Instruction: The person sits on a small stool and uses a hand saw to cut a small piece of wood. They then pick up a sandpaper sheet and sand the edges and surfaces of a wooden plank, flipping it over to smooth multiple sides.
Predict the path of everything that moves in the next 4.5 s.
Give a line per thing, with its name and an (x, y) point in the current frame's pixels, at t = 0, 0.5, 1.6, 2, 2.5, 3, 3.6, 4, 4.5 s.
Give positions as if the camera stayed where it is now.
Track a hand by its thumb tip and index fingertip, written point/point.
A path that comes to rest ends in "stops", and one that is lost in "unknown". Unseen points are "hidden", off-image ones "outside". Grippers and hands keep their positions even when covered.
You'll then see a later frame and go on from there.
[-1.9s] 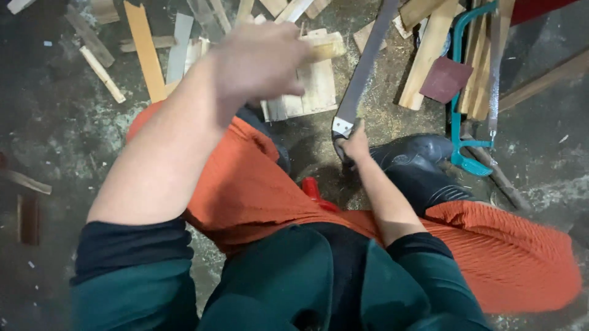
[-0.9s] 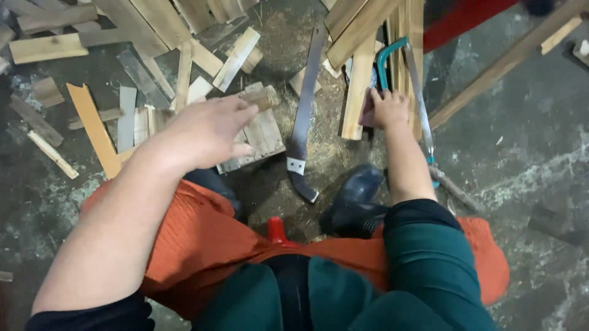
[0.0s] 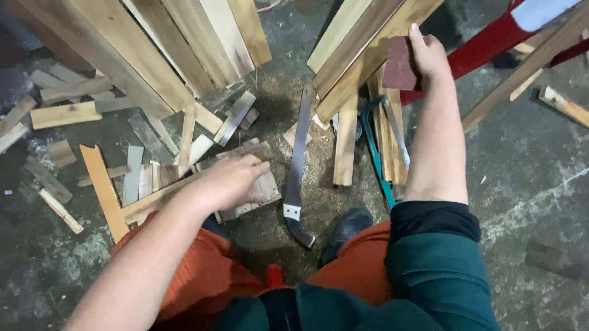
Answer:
sandpaper sheet, maroon with white printed back: (401, 63) (387, 57) (337, 159) (339, 162) (199, 152) (304, 126) (212, 138) (317, 125) (294, 124)
long light wooden plank: (375, 55) (379, 41) (268, 103) (256, 122) (227, 136) (249, 144) (323, 149) (254, 136) (257, 130)
left hand: (262, 202)/(268, 164) (261, 208)/(267, 168) (215, 127)/(175, 87) (195, 133)/(185, 104) (202, 152)/(198, 131) (198, 157)/(192, 141) (202, 153)/(194, 136) (181, 147)/(175, 131) (177, 140)/(174, 116)
right hand: (414, 29)/(415, 41) (400, 31)/(405, 32) (326, 120)/(326, 111) (335, 121)/(344, 103) (235, 133)/(222, 126) (322, 132)/(311, 111) (244, 156)/(212, 134) (333, 137)/(322, 123) (297, 131)/(293, 126)

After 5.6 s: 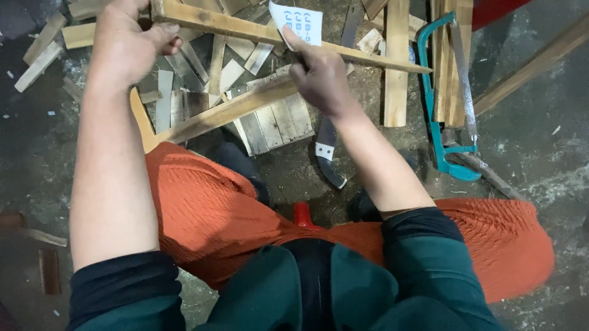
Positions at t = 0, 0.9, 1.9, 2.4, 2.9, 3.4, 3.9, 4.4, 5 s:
sandpaper sheet, maroon with white printed back: (297, 26) (279, 21) (277, 38) (373, 52) outside outside (354, 17) (320, 11) (314, 13)
long light wooden plank: (271, 35) (279, 54) (310, 55) (295, 50) (301, 13) (322, 25) (283, 32) (294, 28) (290, 30)
left hand: (169, 27)/(171, 10) (172, 28)/(188, 12) outside/(202, 4) (207, 16)/(210, 2) outside (229, 40)/outside (209, 43)/(212, 11) (207, 42)/(212, 4) (200, 40)/(203, 6)
right hand: (300, 57)/(288, 30) (281, 51)/(271, 40) (275, 70)/(271, 46) (357, 66)/(359, 52) (326, 21)/outside (301, 40)/outside (347, 44)/(342, 13) (310, 51)/(313, 7) (316, 40)/(305, 12)

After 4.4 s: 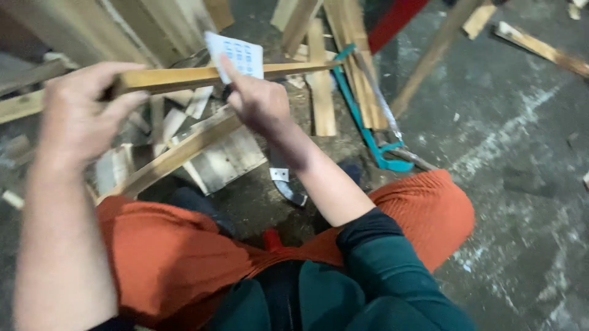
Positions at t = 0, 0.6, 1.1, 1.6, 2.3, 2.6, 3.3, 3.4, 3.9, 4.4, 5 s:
sandpaper sheet, maroon with white printed back: (236, 58) (231, 61) (195, 75) (291, 59) (312, 70) (198, 71) (248, 66) (186, 85) (297, 66) (229, 69) (227, 76)
long light wooden plank: (216, 75) (214, 77) (234, 73) (214, 81) (208, 86) (217, 80) (218, 90) (230, 89) (208, 97) (213, 93) (211, 91)
left hand: (137, 101)/(136, 68) (132, 100)/(129, 71) (149, 105)/(145, 71) (134, 107)/(134, 78) (114, 117)/(113, 91) (113, 123)/(102, 56) (130, 111)/(121, 71) (136, 112)/(129, 70) (128, 128)/(120, 76) (120, 118)/(136, 86) (125, 106)/(143, 75)
right hand: (236, 91)/(228, 57) (239, 81)/(223, 62) (206, 112)/(187, 75) (294, 83)/(288, 65) (311, 82)/(309, 76) (209, 103)/(189, 83) (243, 86)/(235, 84) (193, 108)/(176, 97) (297, 79)/(293, 72) (232, 87)/(216, 75) (231, 96)/(216, 80)

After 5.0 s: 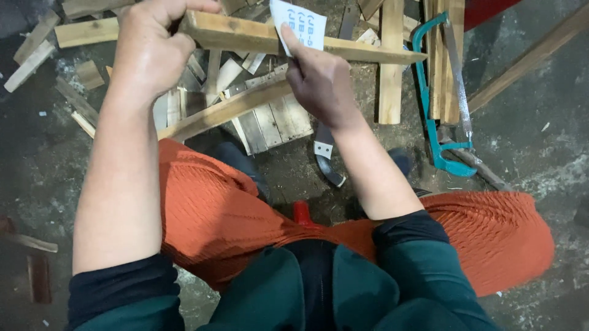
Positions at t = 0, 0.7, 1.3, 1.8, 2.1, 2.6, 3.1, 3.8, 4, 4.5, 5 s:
sandpaper sheet, maroon with white printed back: (299, 27) (285, 34) (352, 37) (352, 40) (321, 29) (377, 46) (299, 18) (291, 12) (283, 19) (304, 22) (371, 34)
long light wooden plank: (281, 40) (293, 49) (280, 48) (282, 48) (283, 41) (280, 42) (321, 25) (294, 37) (289, 43) (275, 46) (286, 46)
left hand: (188, 40)/(213, 6) (194, 42)/(196, 23) (193, 40)/(186, 34) (191, 37)/(187, 24) (184, 23)/(179, 15) (184, 15)/(184, 12) (224, 31)/(217, 28) (196, 27)/(191, 44) (196, 29)/(200, 41) (239, 15)/(235, 5) (254, 9)/outside
right hand: (297, 51)/(286, 29) (280, 66)/(280, 66) (342, 56)/(343, 40) (348, 59)/(343, 47) (315, 61)/(308, 37) (376, 56)/(375, 47) (281, 45)/(279, 37) (284, 45)/(273, 19) (285, 44)/(273, 24) (312, 54)/(302, 35) (366, 47)/(358, 32)

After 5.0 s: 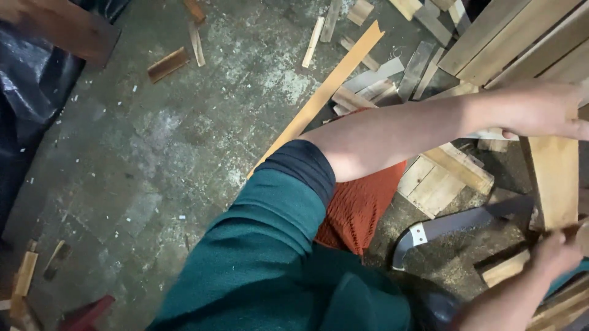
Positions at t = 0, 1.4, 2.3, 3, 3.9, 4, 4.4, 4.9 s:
sandpaper sheet, maroon with white printed back: (580, 234) outside (581, 233) (574, 239) (571, 159) stops
long light wooden plank: (556, 175) (563, 175) (562, 178) (561, 182) (566, 191) (567, 192) stops
left hand: (587, 135)/(566, 104) outside/(552, 136) (582, 116)/(581, 117) (576, 137)/(583, 108) (579, 139)/(571, 105) (574, 138)/(575, 103) (573, 136)/(576, 104) (574, 139)/(583, 104)
right hand: (561, 234)/(571, 220) (566, 231)/(578, 218) (561, 240)/(572, 222) (564, 242)/(569, 229) (530, 189)/(540, 160) (529, 191)/(544, 158) (527, 186)/(545, 159) (527, 186)/(554, 157)

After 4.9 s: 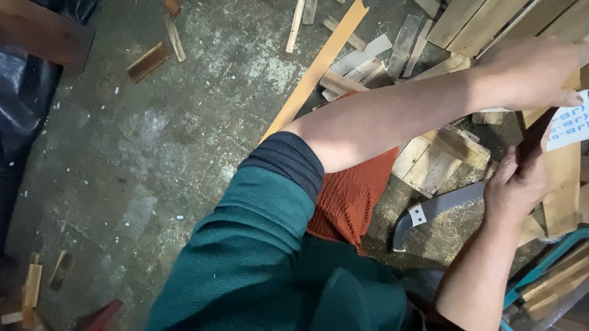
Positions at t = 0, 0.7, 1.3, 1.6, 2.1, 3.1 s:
sandpaper sheet, maroon with white printed back: (563, 123) (560, 128) (558, 131) (555, 131) (551, 132) hidden
left hand: (568, 100)/(577, 60) (568, 100)/(567, 73) (569, 99)/(558, 81) (569, 98)/(556, 85) (569, 97)/(552, 85) (446, 168)/(440, 161)
right hand: (519, 154)/(546, 122) (517, 151)/(530, 134) (516, 152)/(528, 136) (516, 152)/(537, 129) (510, 152)/(515, 145) (563, 187)/(561, 178)

